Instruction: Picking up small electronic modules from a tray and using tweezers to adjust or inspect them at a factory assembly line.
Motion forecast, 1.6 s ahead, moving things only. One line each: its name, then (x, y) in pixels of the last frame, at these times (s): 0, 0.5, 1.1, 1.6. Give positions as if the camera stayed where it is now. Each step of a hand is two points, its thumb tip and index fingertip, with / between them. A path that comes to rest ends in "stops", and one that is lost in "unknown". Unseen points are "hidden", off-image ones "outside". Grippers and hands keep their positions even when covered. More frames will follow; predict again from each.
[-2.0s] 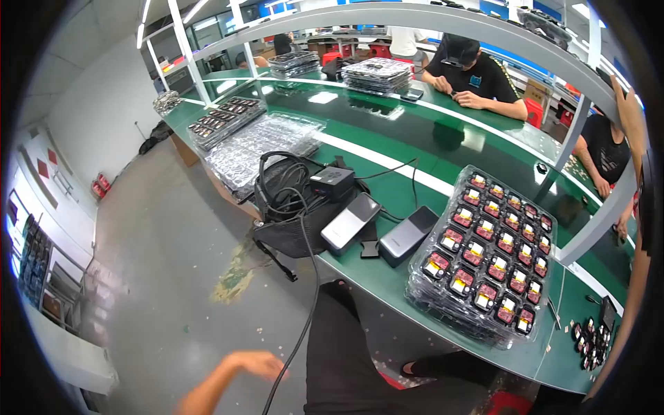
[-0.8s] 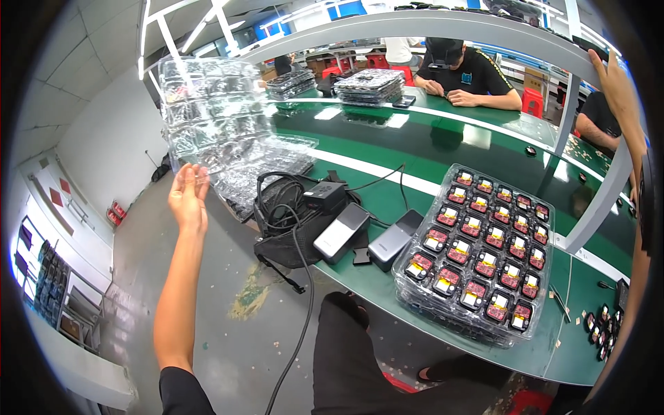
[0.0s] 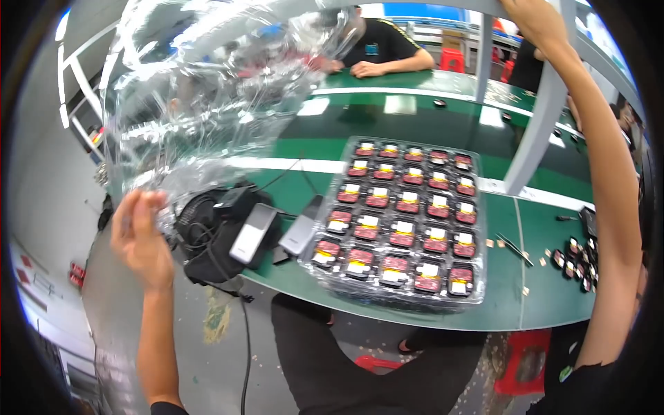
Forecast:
clear plastic tray: (213, 95) (393, 196) (400, 208) (347, 221)
left hand: (140, 206)/(134, 188) (394, 280)/(432, 260) (468, 301)/(475, 261) (288, 290)/(274, 255)
right hand: outside/(518, 4) outside outside unknown

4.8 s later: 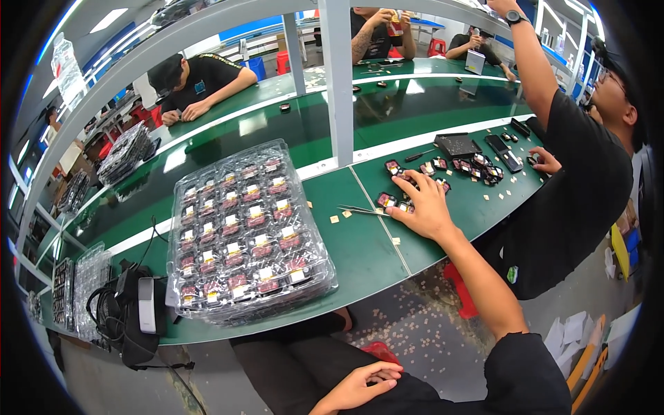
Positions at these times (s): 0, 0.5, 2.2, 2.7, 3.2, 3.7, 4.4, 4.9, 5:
metal tweezers: (363, 211) hidden (375, 236) (378, 237) (354, 281) (321, 334) (310, 337) stops
bunch of small black modules: (410, 189) (358, 200) (340, 210) stops
black module with red circuit board: hidden hidden (366, 238) (368, 240) (346, 320) (287, 343) stops
left hand: (395, 383)/(400, 369) (393, 384)/(397, 372) (296, 306)/(280, 275) (301, 308)/(281, 277) (331, 360)/(317, 317) (283, 358)/(284, 326) (290, 356)/(289, 327) stops
right hand: (391, 212)/(397, 179) (350, 233)/(345, 199) (368, 250)/(380, 232) (370, 250)/(382, 233) (340, 341)/(352, 298) (319, 348)/(314, 321) (321, 340)/(311, 327) (321, 339)/(317, 333) (321, 339)/(318, 333)

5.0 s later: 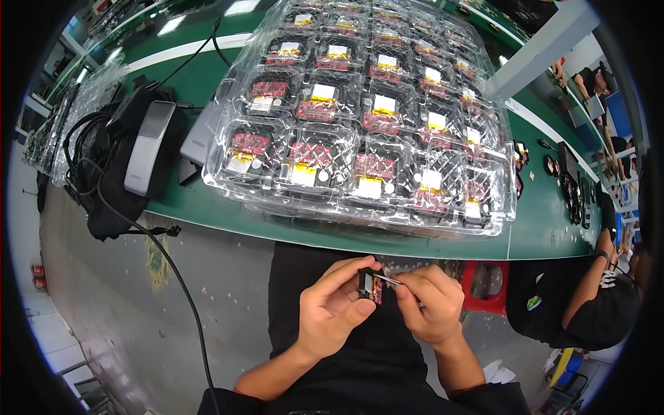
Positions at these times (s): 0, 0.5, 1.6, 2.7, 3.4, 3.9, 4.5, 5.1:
metal tweezers: (390, 280) (388, 279) hidden hidden hidden (451, 319) (407, 321) (382, 291)
black module with red circuit board: (370, 286) (371, 283) (255, 147) (262, 140) (265, 138) (259, 128) stops
black module with red circuit board: hidden hidden (512, 199) (508, 212) (508, 214) (420, 298) (380, 294) (345, 287)
left hand: (372, 305)/(367, 254) (373, 299)/(367, 254) (276, 183)/(254, 149) (265, 197)/(252, 154) (268, 196)/(250, 156) (379, 336)/(375, 282) (358, 308)/(357, 268) (351, 311)/(335, 260)
right hand: (394, 285)/(396, 277) (393, 286)/(395, 275) (508, 201)/(518, 194) (495, 213)/(512, 197) (495, 213)/(513, 199) (395, 330)/(445, 272) (363, 321)/(391, 279) (368, 301)/(378, 280)

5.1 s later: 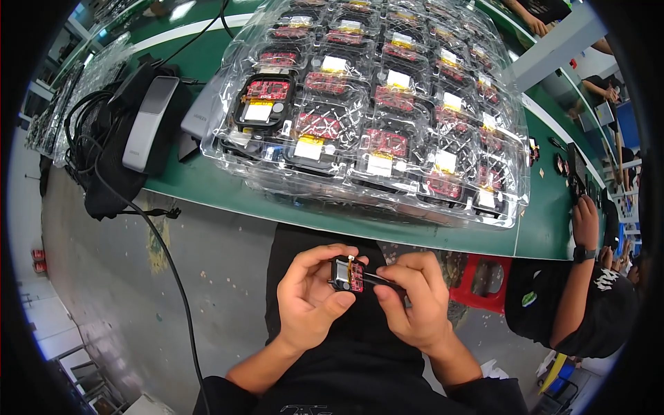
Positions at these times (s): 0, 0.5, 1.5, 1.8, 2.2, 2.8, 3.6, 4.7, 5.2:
metal tweezers: (386, 281) (374, 272) (378, 272) (377, 272) (377, 275) hidden hidden (437, 282) (399, 278)
black module with red circuit board: (348, 275) (355, 283) (358, 279) (359, 279) (356, 282) (334, 134) (324, 116) (325, 106) (325, 106)
black module with red circuit board: hidden hidden hidden hidden hidden hidden hidden (394, 281) (364, 272)
left hand: (353, 300)/(338, 246) (362, 307)/(349, 253) (364, 302)/(354, 249) (365, 301)/(356, 251) (361, 308)/(349, 254) (345, 165)/(331, 129) (338, 170)/(332, 126) (393, 295)/(410, 300) (362, 302)/(349, 244)
right hand: (370, 290)/(383, 269) (375, 278)/(383, 264) (379, 277)/(386, 268) (379, 278)/(384, 268) (385, 278)/(392, 268) (505, 194)/(519, 169) (500, 191)/(512, 176) (392, 309)/(414, 288) (385, 284)/(395, 260)

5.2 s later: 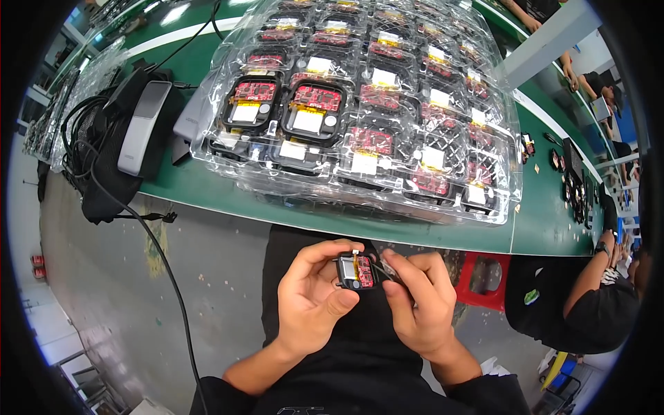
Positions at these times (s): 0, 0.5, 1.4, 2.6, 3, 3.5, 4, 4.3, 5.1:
metal tweezers: (392, 276) (377, 270) (378, 267) (384, 269) (505, 223) hidden hidden hidden (492, 294)
black module with red circuit board: (356, 271) (359, 277) (362, 276) (371, 276) (363, 314) (361, 130) (366, 131) (364, 129) (387, 113)
black module with red circuit board: hidden hidden hidden hidden hidden (501, 191) (500, 191) (500, 195) (462, 270)
left hand: (354, 300)/(341, 242) (358, 302)/(352, 249) (359, 294)/(358, 249) (372, 293)/(363, 248) (370, 362)/(349, 278) (386, 164)/(375, 131) (383, 178)/(380, 141) (390, 196)/(379, 143) (427, 340)/(421, 273)
right hand: (379, 283)/(388, 257) (383, 277)/(386, 267) (383, 275)/(388, 265) (390, 278)/(393, 267) (496, 228)/(503, 215) (492, 179)/(502, 172) (487, 178)/(501, 175) (485, 182)/(501, 183) (442, 294)/(496, 264)

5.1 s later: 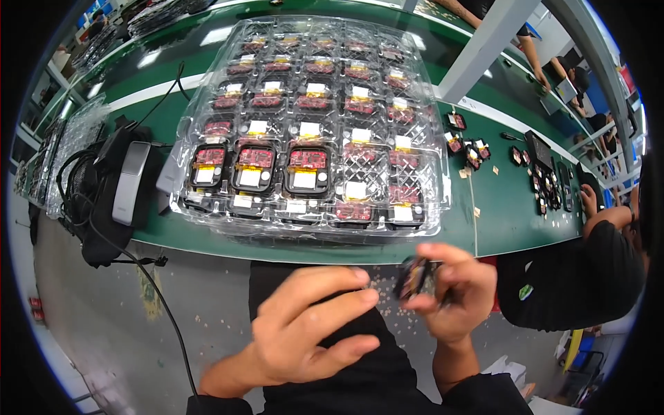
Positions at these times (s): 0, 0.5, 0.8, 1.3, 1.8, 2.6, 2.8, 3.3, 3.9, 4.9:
metal tweezers: (448, 298) (363, 342) (354, 301) (344, 297) (343, 295) (347, 294) (347, 294) (347, 298) (474, 214) (470, 190)
black module with red circuit board: (415, 280) (334, 323) (313, 299) (327, 303) (326, 300) (332, 300) (334, 299) (333, 300) (356, 321) (369, 168)
left hand: (377, 341)/(361, 284) (316, 304)/(354, 307) (296, 310)/(317, 277) (326, 318)/(326, 281) (325, 314)/(326, 279) (334, 312)/(329, 277) (336, 310)/(332, 276) (331, 309)/(329, 276) (373, 350)/(342, 314) (367, 216)/(381, 184)
right hand: (399, 304)/(448, 270) (353, 325)/(350, 309) (351, 311)/(350, 290) (350, 304)/(351, 294) (350, 301)/(352, 294) (354, 301)/(355, 295) (355, 301)/(356, 296) (360, 307)/(360, 304) (465, 206)/(474, 192) (464, 188)/(477, 186)

